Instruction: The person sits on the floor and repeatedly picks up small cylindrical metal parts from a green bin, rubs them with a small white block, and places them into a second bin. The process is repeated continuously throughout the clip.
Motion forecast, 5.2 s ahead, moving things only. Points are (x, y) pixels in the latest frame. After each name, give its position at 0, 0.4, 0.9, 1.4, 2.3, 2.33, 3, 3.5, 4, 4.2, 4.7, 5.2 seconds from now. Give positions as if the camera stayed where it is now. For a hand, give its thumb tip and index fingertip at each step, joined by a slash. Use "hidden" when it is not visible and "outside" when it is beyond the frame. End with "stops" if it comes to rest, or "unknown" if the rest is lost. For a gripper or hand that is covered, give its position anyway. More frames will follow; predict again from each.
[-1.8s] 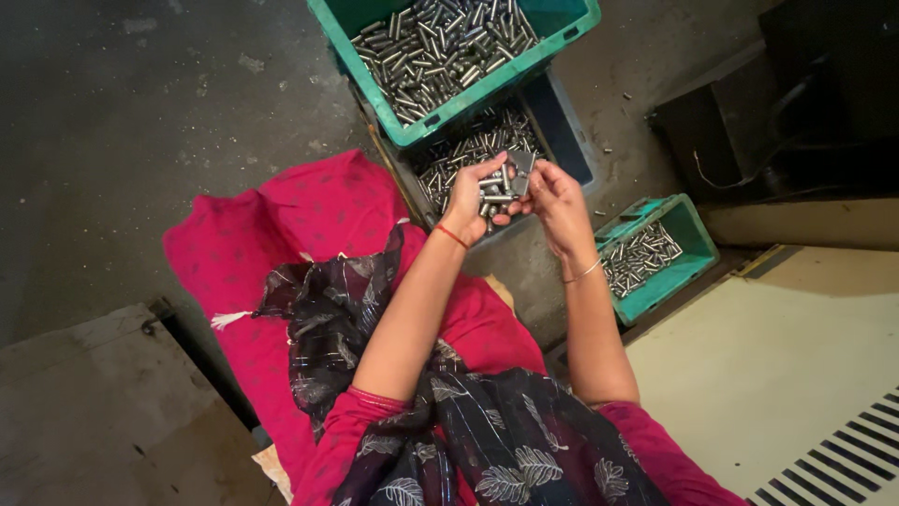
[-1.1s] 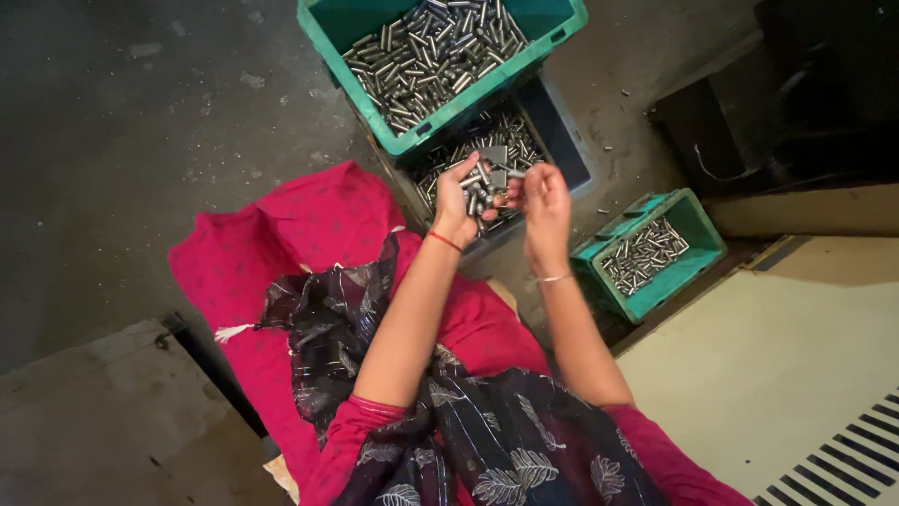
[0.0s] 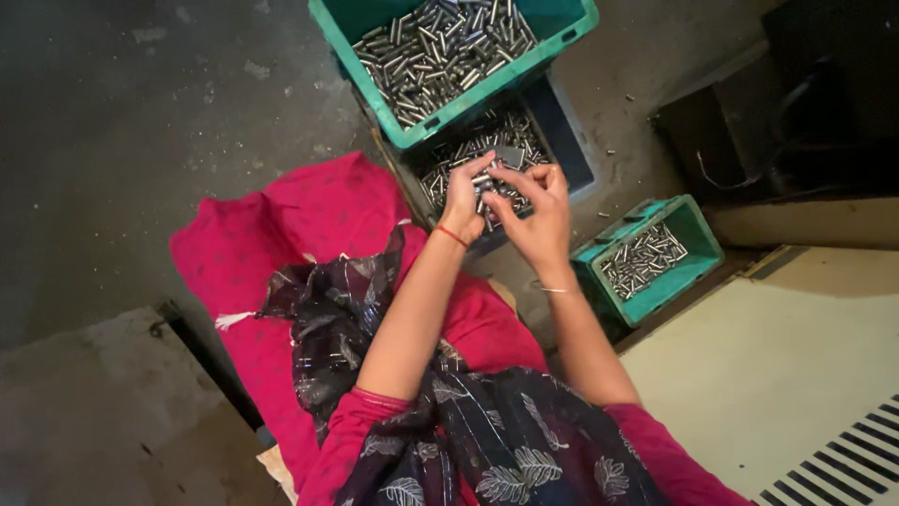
flat metal gauge plate: (508, 157) (502, 160) (510, 170) (510, 167) (479, 143) (486, 146) (509, 163) (514, 162) (511, 169) (517, 173) (483, 148) (487, 154)
handful of steel pins: (486, 191) (483, 189) (487, 192) (489, 195) (470, 175) (476, 176) (489, 190) (493, 201) (491, 201) (493, 202) (472, 180) (480, 190)
left hand: (487, 154)/(493, 170) (479, 155)/(489, 171) (489, 154)/(500, 174) (488, 156)/(499, 174) (457, 136)/(477, 153) (463, 137)/(483, 156) (487, 149)/(504, 166) (496, 162)/(505, 172) (490, 153)/(497, 176) (500, 154)/(503, 178) (465, 143)/(471, 161) (461, 145)/(476, 167)
right hand: (489, 202)/(501, 173) (535, 171)/(535, 161) (527, 177)/(520, 170) (525, 176)/(524, 186) (526, 178)/(522, 168) (528, 174)/(522, 164) (532, 178)/(524, 170) (511, 180)/(513, 164) (530, 185)/(529, 174) (535, 187)/(537, 176) (506, 197)/(523, 167) (505, 182)/(510, 168)

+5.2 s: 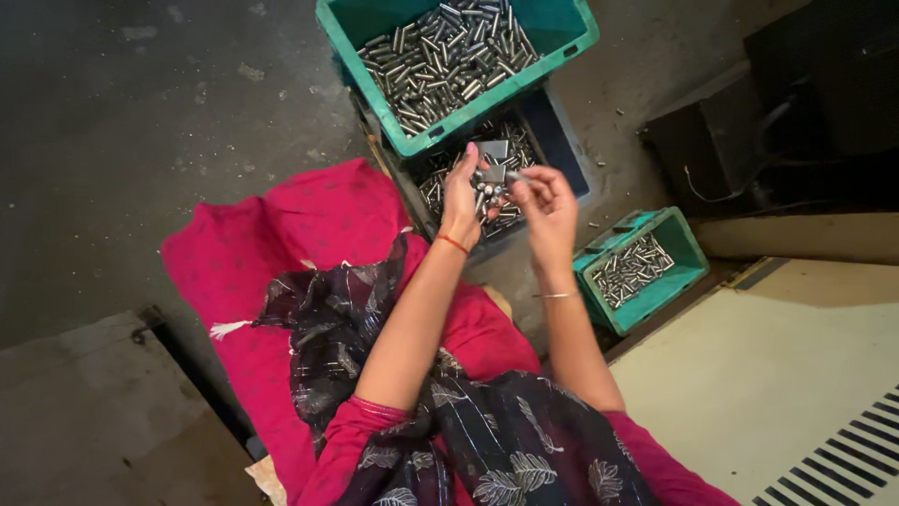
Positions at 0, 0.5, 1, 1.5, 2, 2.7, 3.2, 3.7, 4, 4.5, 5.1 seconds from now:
flat metal gauge plate: (493, 159) (516, 174) (481, 153) (484, 154) (512, 172) (488, 149) (501, 163) (500, 163) (514, 173) (526, 183) (499, 165)
handful of steel pins: (486, 194) (497, 202) (474, 187) (480, 192) (492, 203) (478, 183) (490, 199) (488, 196) (494, 201) (505, 208) (485, 197)
steel pin: (515, 176) (527, 181) (540, 194) hidden hidden hidden hidden hidden hidden hidden hidden
steel pin: hidden hidden hidden hidden (522, 183) (535, 200) hidden hidden hidden hidden hidden
left hand: (468, 149)/(482, 171) (497, 155)/(504, 179) (465, 145)/(473, 164) (466, 152)/(476, 166) (491, 153)/(501, 180) (466, 146)/(477, 168) (476, 154)/(489, 177) (479, 151)/(489, 175) (494, 152)/(501, 181) (504, 155)/(508, 183) (478, 152)/(487, 176)
right hand: (514, 186)/(519, 173) (532, 184)/(519, 178) (542, 187)/(531, 198) (487, 214)/(491, 200) (529, 189)/(527, 183) (532, 209)/(536, 195) (509, 196)/(512, 194) (531, 195)/(528, 189) (538, 186)/(531, 169) (538, 194)/(530, 188) (518, 189)/(520, 185)

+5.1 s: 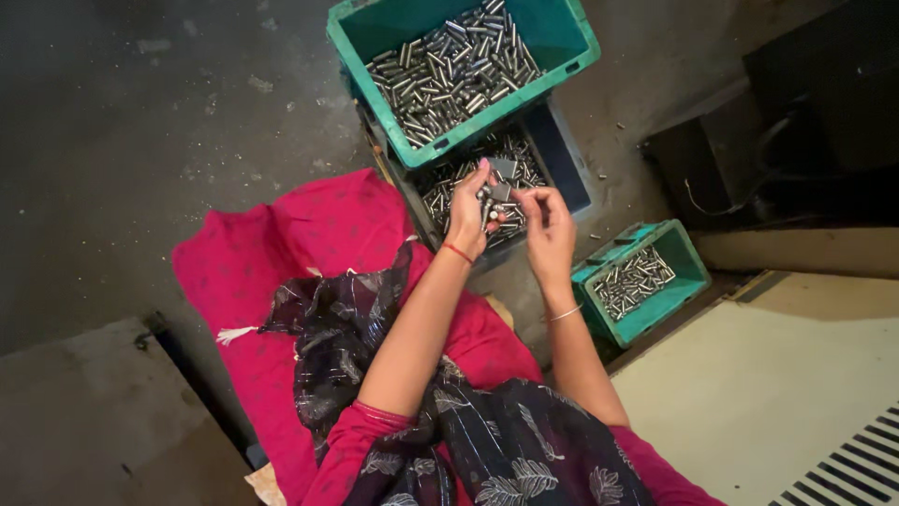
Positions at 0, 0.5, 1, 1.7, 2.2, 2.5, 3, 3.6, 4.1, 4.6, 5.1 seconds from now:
flat metal gauge plate: (501, 176) (502, 180) (515, 196) (496, 176) (514, 191) (505, 185) (481, 173) (506, 187) (498, 187) (478, 176) (493, 184)
left hand: (481, 163)/(490, 186) (481, 165)/(490, 189) (501, 168)/(503, 196) (477, 163)/(485, 187) (502, 165)/(505, 192) (485, 159)/(495, 185) (461, 153)/(481, 173) (492, 162)/(506, 179) (484, 162)/(499, 178) (462, 155)/(488, 165) (474, 158)/(495, 172)
right hand: (521, 199)/(522, 195) (536, 200)/(530, 192) (524, 205)/(521, 198) (520, 203)/(519, 197) (526, 199)/(521, 189) (533, 205)/(530, 198) (499, 217)/(505, 201) (514, 190)/(514, 181) (510, 193)/(508, 185) (513, 208)/(523, 197) (514, 199)/(517, 187)

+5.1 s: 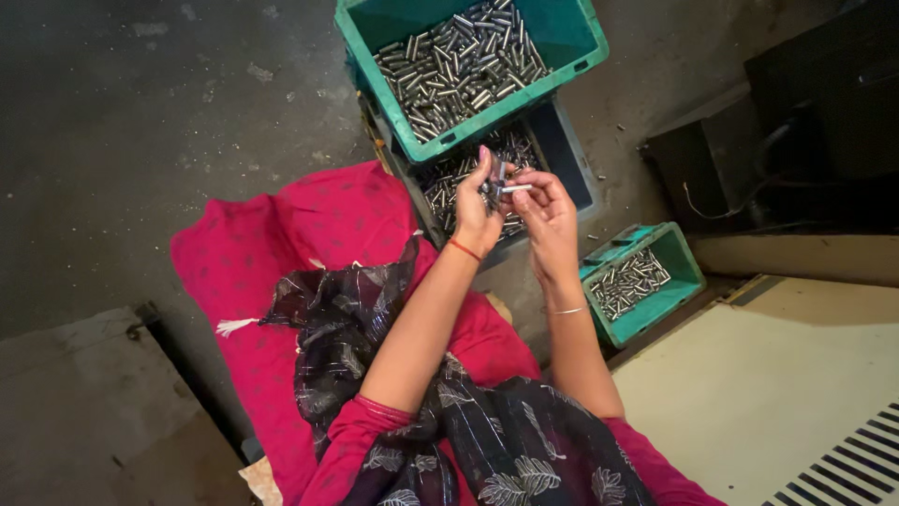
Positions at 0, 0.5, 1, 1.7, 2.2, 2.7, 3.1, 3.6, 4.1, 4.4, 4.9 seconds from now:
flat metal gauge plate: (496, 179) (503, 182) (482, 168) (507, 180) (495, 176) (504, 181) (511, 186) (506, 179) (515, 182) stops
left hand: (477, 152)/(499, 167) (492, 153)/(505, 166) (469, 148)/(492, 169) (492, 154)/(519, 159) (479, 147)/(503, 166) (493, 155)/(513, 164) (493, 158)/(512, 169) (490, 153)/(542, 170) (500, 155)/(521, 165) (506, 161)/(528, 168) (498, 154)/(533, 170)
right hand: (519, 194)/(521, 182) (518, 191)/(518, 182) (518, 206)/(526, 188) (518, 189)/(519, 173) (518, 199)/(527, 183) (522, 193)/(520, 185) (523, 192)/(519, 186) (504, 209)/(518, 187) (527, 192)/(528, 179) (528, 200)/(525, 186) (512, 206)/(525, 182)

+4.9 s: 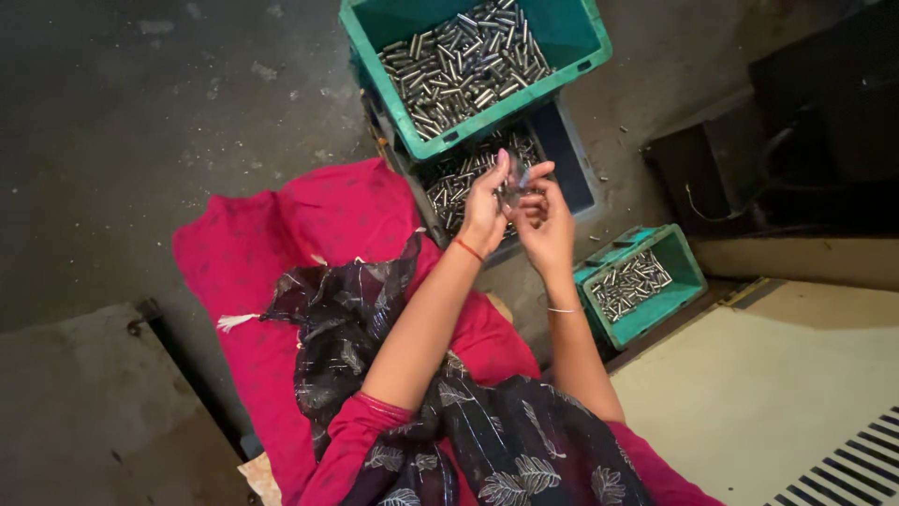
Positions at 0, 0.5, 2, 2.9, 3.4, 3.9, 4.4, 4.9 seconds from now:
flat metal gauge plate: (513, 180) (511, 178) (518, 177) (504, 181) (512, 187) (494, 166) (508, 177) (521, 188)
left hand: (494, 153)/(529, 169) (496, 156)/(517, 159) (504, 159)/(528, 168) (489, 152)/(520, 164) (501, 161)/(522, 165) (480, 150)/(506, 153) (496, 156)/(516, 163) (512, 167)/(525, 180)
right hand: (508, 205)/(522, 181) (534, 186)/(532, 177) (553, 189)/(552, 176) (497, 221)/(509, 192) (529, 192)/(529, 181) (503, 219)/(520, 191) (534, 196)/(527, 187) (535, 199)/(530, 194)

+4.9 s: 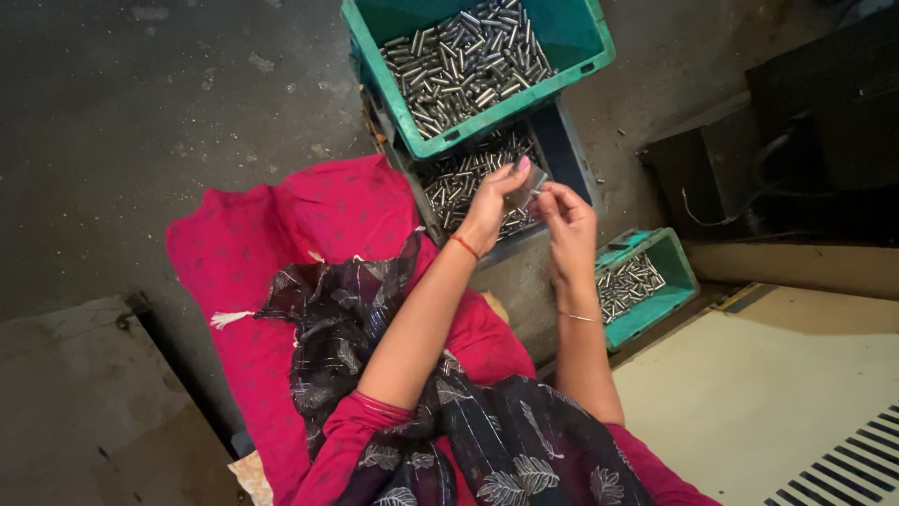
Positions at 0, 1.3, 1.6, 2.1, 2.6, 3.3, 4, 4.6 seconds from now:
flat metal gauge plate: (528, 184) (571, 180) (572, 183) (581, 184) (584, 171) (582, 181) (588, 211) (512, 198)
handful of steel pins: hidden hidden hidden hidden hidden (466, 53) (490, 62) (532, 100)
left hand: (520, 163)/(532, 176) (576, 180)/(565, 180) (577, 182)/(563, 183) (595, 182)/(577, 188) (598, 176)/(578, 168) (598, 188)/(578, 173) (585, 194)/(589, 215) (494, 178)/(512, 187)
right hand: (543, 196)/(538, 190) (442, 83)/(415, 69) (440, 103)/(408, 71) (448, 96)/(424, 90) (490, 95)/(460, 85) (466, 90)/(452, 73) (467, 27)/(470, 63) (543, 61)/(526, 72)

